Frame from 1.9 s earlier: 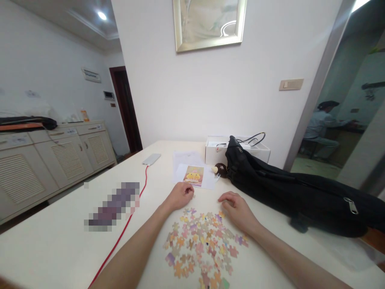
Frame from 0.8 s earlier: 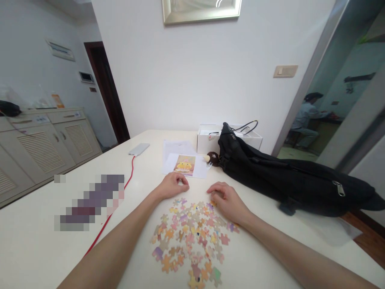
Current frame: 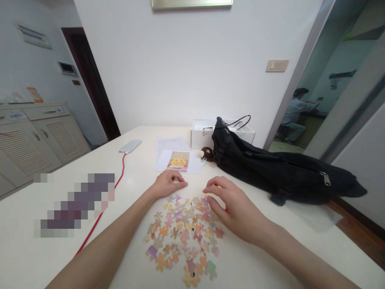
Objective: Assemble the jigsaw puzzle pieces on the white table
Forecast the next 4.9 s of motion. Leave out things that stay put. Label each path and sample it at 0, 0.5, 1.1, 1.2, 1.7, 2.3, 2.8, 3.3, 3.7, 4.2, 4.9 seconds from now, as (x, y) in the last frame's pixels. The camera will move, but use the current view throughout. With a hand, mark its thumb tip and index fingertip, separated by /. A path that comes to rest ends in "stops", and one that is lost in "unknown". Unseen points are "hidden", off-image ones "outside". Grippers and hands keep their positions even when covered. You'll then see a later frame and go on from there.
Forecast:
green jigsaw piece: (211, 268) (211, 262) (211, 256) (214, 258) hidden hidden hidden hidden hidden (215, 196) (215, 196)
yellow-orange jigsaw piece with black dot: (192, 276) (192, 276) (192, 276) (192, 276) (192, 276) (192, 276) (192, 276) (192, 276) (192, 276) (188, 268) (191, 257)
left hand: (187, 184)/(183, 185) (186, 183)/(183, 184) (186, 183)/(183, 184) (186, 183)/(184, 184) (186, 183)/(184, 184) (187, 182)/(183, 184) (185, 181)/(182, 183) (181, 179)/(184, 178) (180, 178)/(184, 178) (181, 177)/(184, 178) (180, 175)/(183, 176)
right hand: (211, 198)/(203, 199) (209, 276)/(213, 286) (216, 261)/(220, 267) (217, 263)/(218, 268) (209, 202)/(218, 206) (217, 189)/(215, 193) (217, 191)/(215, 195) (216, 191)/(215, 195) (213, 189)/(214, 194) (188, 266)/(191, 266) (191, 245)/(182, 252)

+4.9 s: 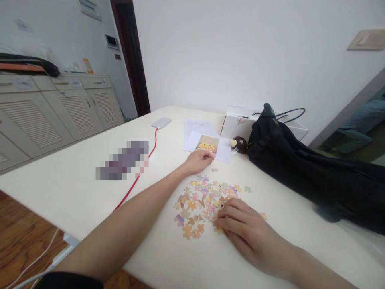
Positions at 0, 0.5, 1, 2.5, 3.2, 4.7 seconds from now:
green jigsaw piece: (248, 189) (248, 189) (248, 189) (248, 189) (245, 187) (237, 173)
yellow-orange jigsaw piece with black dot: (219, 237) (220, 231) (228, 244) (230, 248) stops
left hand: (210, 159)/(213, 161) (211, 160)/(213, 161) (212, 160)/(213, 161) (214, 166)/(214, 163) (214, 167)/(214, 163) (211, 164)/(213, 163)
right hand: (224, 228)/(214, 230) (220, 233)/(215, 234) (230, 235)/(223, 243) (268, 181)/(264, 179) (243, 184)/(243, 186) (240, 172)/(235, 172)

